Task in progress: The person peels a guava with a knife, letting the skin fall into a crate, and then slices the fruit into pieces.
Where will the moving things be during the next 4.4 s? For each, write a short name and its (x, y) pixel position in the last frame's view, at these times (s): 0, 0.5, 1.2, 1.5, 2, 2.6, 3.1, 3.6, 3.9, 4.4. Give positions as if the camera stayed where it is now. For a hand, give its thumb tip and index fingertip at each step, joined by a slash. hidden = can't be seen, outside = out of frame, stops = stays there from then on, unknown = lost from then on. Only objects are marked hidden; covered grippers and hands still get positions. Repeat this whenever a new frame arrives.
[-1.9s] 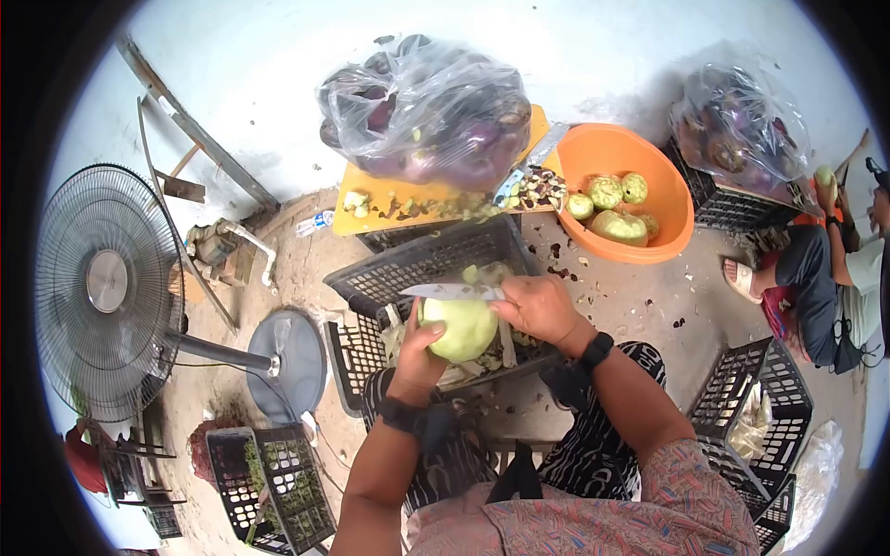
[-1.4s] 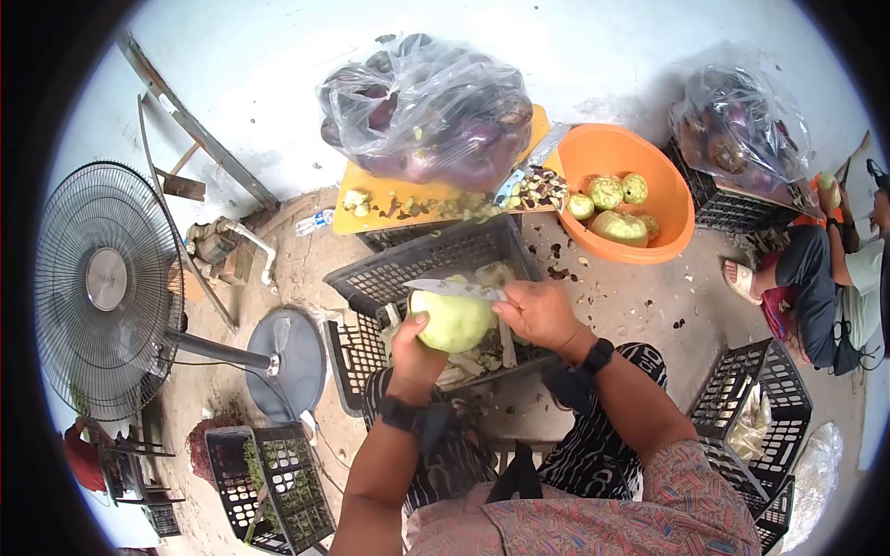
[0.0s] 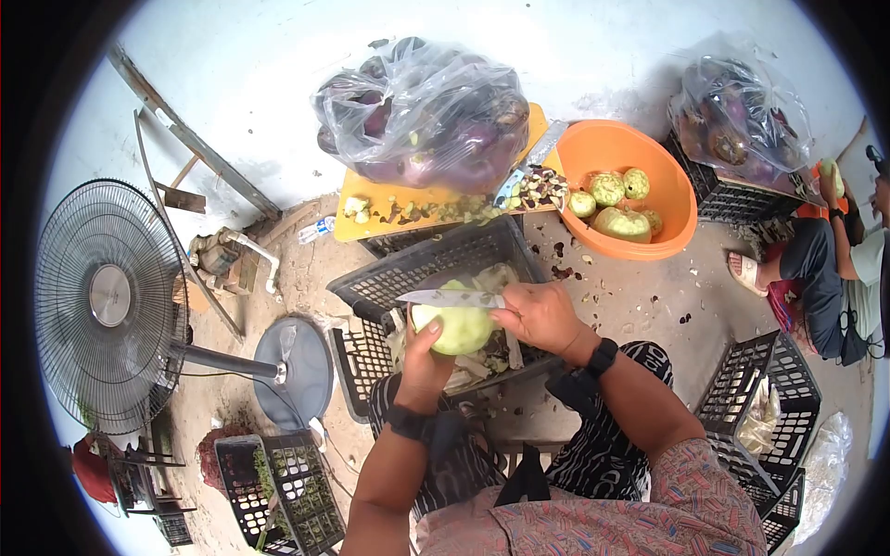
round pale green fruit with purple skin: (453, 316) (448, 322) (447, 327) (446, 319) (456, 322) (458, 331) (446, 356) (416, 369) (409, 383) (417, 383)
pointed paring knife: (471, 299) (479, 296) (489, 280) (471, 278) (474, 307) (476, 315) (478, 298) (434, 364) (422, 372) (428, 379)
left hand: (432, 319)/(443, 289) (415, 326)/(438, 296) (411, 341)/(438, 297) (422, 325)/(430, 287) (436, 327)/(435, 288) (435, 334)/(443, 296) (416, 364)/(435, 317) (406, 373)/(399, 332) (392, 390)/(386, 350) (416, 393)/(395, 352)
right hand: (489, 318)/(515, 310) (497, 310)/(522, 305) (507, 294)/(525, 291) (495, 302)/(500, 283) (493, 322)/(506, 306) (496, 325)/(517, 311) (501, 310)/(515, 299) (457, 367)/(474, 352) (446, 376)/(457, 361) (450, 385)/(460, 371)

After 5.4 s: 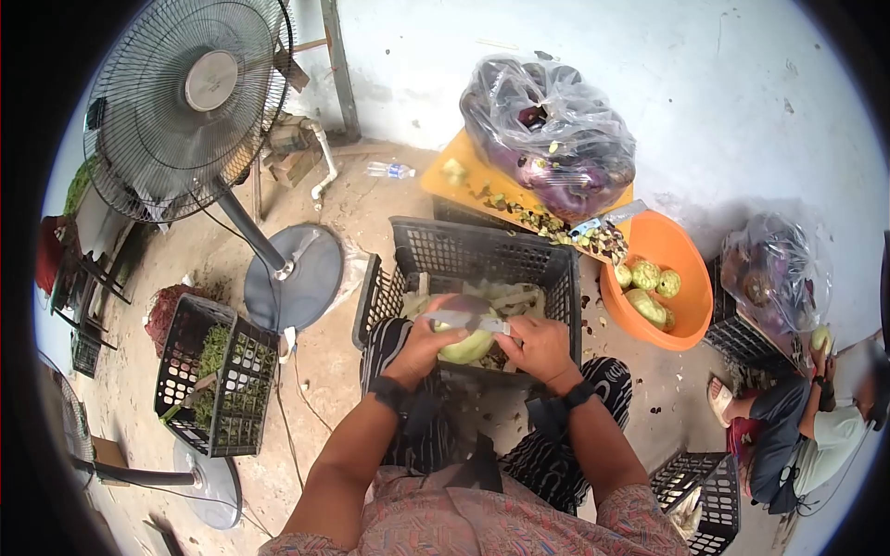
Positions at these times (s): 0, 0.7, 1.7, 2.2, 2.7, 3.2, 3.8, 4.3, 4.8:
pointed paring knife: (484, 324) (490, 324) (497, 321) (498, 320) (500, 314) (485, 324) (489, 321) stops
right hand: (499, 337)/(510, 329) (506, 337)/(519, 332) (508, 335)/(529, 337) (514, 332)/(528, 333) (511, 331)/(530, 335) (498, 340)/(515, 341) (501, 337)/(518, 337) stops

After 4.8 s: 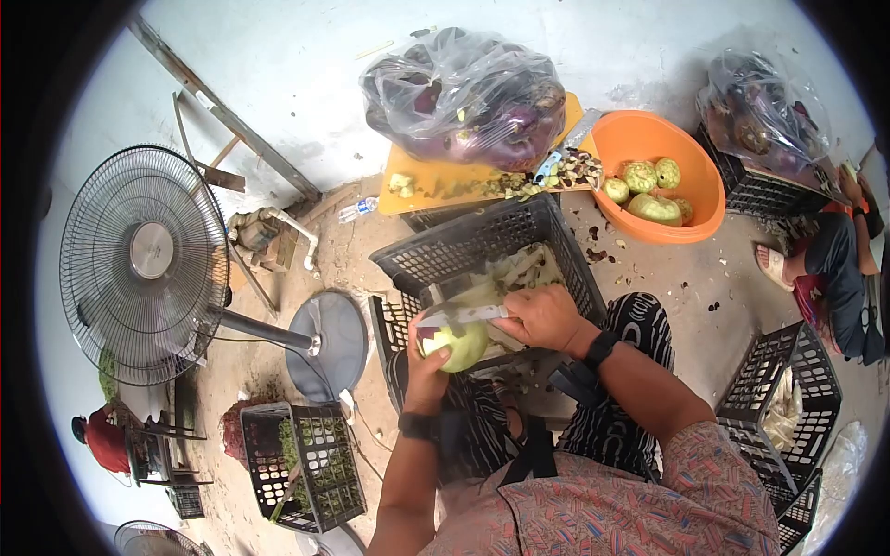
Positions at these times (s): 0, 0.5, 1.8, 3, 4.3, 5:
left hand: (448, 348)/(435, 309) (460, 354)/(441, 312) (439, 347)/(439, 309) (443, 352)/(435, 310) (421, 345)/(441, 314) (442, 352)/(445, 309)
right hand: (496, 325)/(517, 315) (497, 323)/(515, 314) (492, 330)/(515, 324) (491, 332)/(510, 325) (484, 334)/(501, 325) (486, 336)/(500, 324)

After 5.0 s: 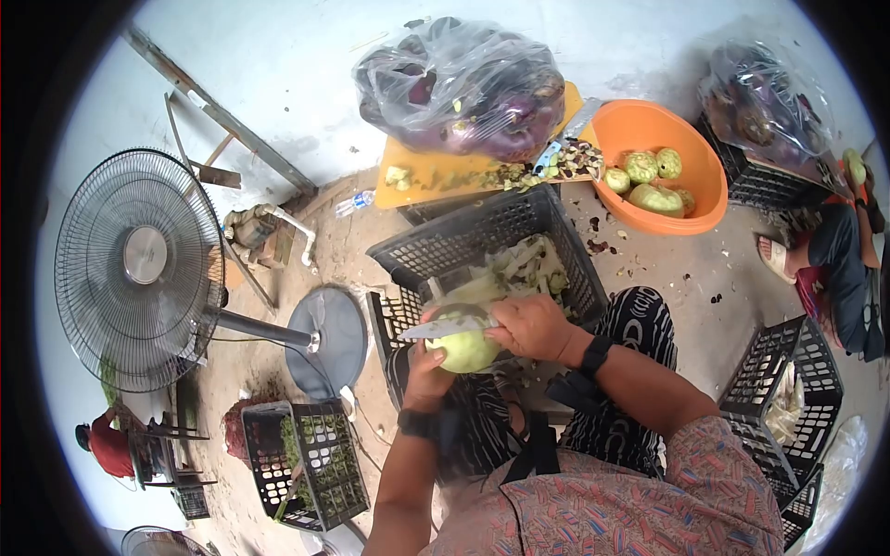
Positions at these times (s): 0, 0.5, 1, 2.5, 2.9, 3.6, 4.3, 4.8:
round pale green fruit with purple skin: (462, 339) (460, 341) (462, 342) (466, 346) (465, 347) (469, 359) (469, 336) (477, 342)
pointed paring knife: (467, 324) (473, 332) (474, 334) (477, 343) (479, 337) (483, 316) (475, 323) (479, 342)
left hand: (441, 351)/(444, 306) (439, 355)/(438, 307) (447, 358)/(442, 310) (451, 364)/(446, 315) (451, 363)/(448, 315) (453, 376)/(452, 323) (468, 343)/(456, 306) (477, 352)/(464, 315)
right hand: (486, 334)/(501, 321) (493, 341)/(506, 326) (496, 339)/(506, 323) (501, 347)/(514, 333) (503, 341)/(516, 328) (506, 320)/(519, 313) (496, 332)/(512, 320) (501, 345)/(514, 328)

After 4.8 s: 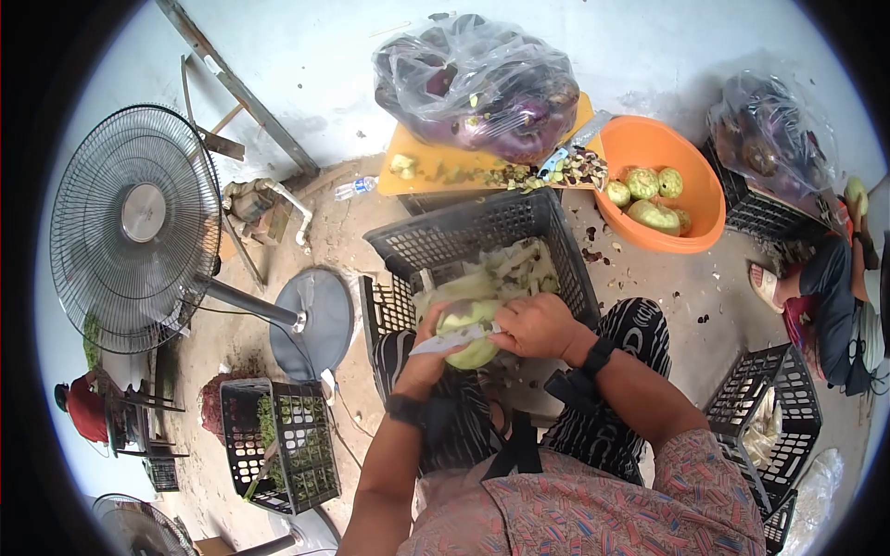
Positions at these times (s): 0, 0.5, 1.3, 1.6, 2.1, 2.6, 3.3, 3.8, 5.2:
pointed paring knife: (471, 334) (472, 326) (477, 321) (472, 323) (476, 316) (477, 305) (466, 324) (474, 315) (474, 310)
right hand: (493, 339)/(507, 323) (492, 331)/(510, 318) (496, 329)/(512, 315) (490, 330)/(507, 316) (494, 324)/(513, 312) (497, 316)/(514, 309) (487, 332)/(503, 319) (492, 326)/(510, 313) (496, 319)/(513, 309)

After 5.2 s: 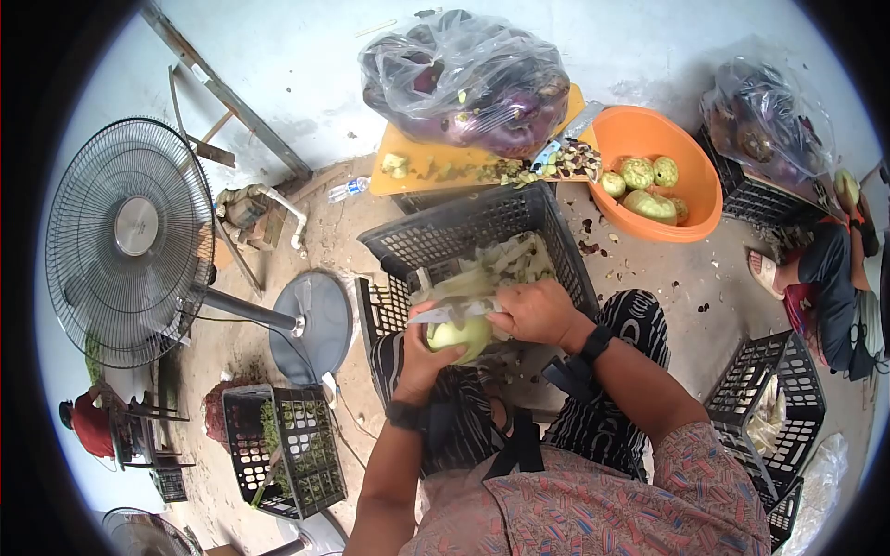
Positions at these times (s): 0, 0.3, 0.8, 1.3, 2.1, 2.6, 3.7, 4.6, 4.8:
pointed paring knife: (470, 309) (479, 292) (483, 287) (485, 293) (476, 320) (476, 333) (473, 325) stops
left hand: (465, 351)/(439, 302) (469, 350)/(443, 305) (442, 326)/(437, 291) (449, 328)/(449, 292) (467, 337)/(460, 296) (478, 341)/(467, 299) (481, 343)/(471, 301) (469, 345)/(462, 299) (470, 345)/(463, 299)
right hand: (493, 317)/(510, 306) (498, 301)/(517, 296) (482, 297)/(496, 308) (484, 307)/(498, 311) (494, 325)/(511, 309) (490, 339)/(514, 324) (485, 332)/(507, 316) (495, 323)/(518, 313) (495, 327)/(520, 314)

